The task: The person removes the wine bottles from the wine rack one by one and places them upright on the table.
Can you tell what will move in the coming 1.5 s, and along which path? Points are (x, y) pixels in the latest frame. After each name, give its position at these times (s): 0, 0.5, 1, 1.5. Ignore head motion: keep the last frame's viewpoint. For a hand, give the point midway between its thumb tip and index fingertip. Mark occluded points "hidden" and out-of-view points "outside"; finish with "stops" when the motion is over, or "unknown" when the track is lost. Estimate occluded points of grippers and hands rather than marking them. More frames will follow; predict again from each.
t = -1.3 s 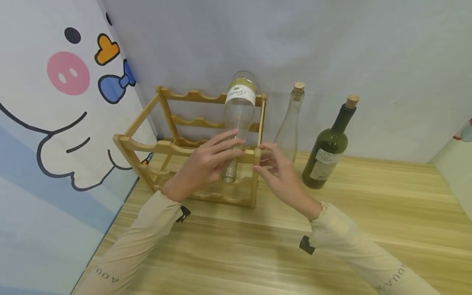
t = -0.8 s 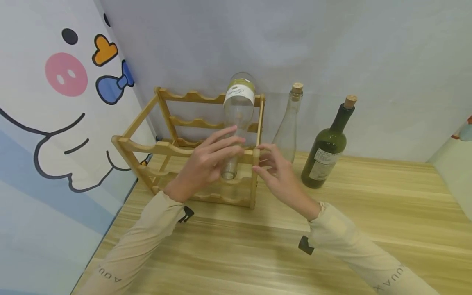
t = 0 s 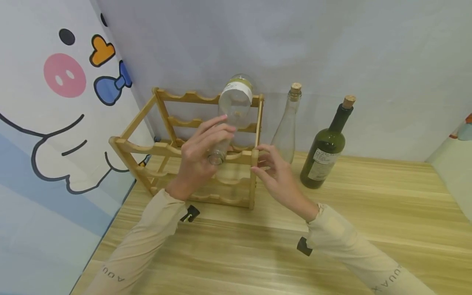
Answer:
uncorked clear glass wine bottle: (232, 110) (229, 107) (221, 104) (211, 106)
left hand: (229, 139) (225, 129) (216, 121) (201, 110)

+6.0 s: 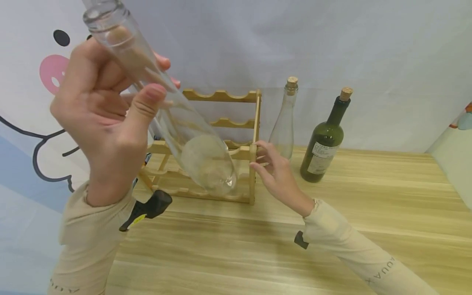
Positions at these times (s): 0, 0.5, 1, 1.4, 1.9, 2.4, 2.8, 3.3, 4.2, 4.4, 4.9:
uncorked clear glass wine bottle: hidden hidden (196, 155) (199, 161) (202, 170) (206, 178) (209, 183) (211, 191) (212, 197) stops

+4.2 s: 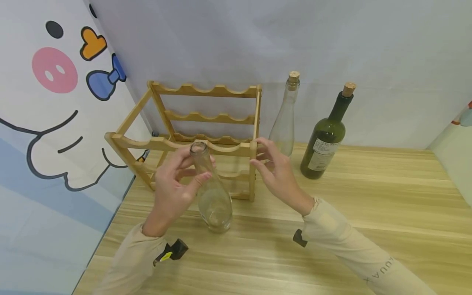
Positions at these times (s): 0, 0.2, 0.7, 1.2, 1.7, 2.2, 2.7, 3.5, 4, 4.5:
uncorked clear glass wine bottle: (212, 196) (211, 196) (212, 197) (212, 198) (212, 198) (212, 198) (212, 198) (213, 196) (219, 197) (239, 201)
left hand: (207, 161) (207, 161) (205, 161) (188, 152) (164, 144) (137, 140) (114, 136) (126, 133) stops
right hand: (249, 151) (248, 151) (249, 151) (249, 152) (254, 153) (243, 159) (224, 162) (200, 185) (209, 184) (228, 188)

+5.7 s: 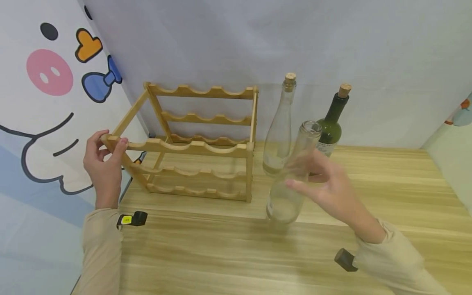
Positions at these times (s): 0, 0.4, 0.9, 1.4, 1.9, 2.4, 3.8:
uncorked clear glass wine bottle: (290, 184) (301, 182) (318, 178) (341, 164) (355, 155) (360, 146) (361, 141)
right hand: (283, 173) (295, 171) (315, 162) (339, 150) (352, 137) (358, 126) (361, 120)

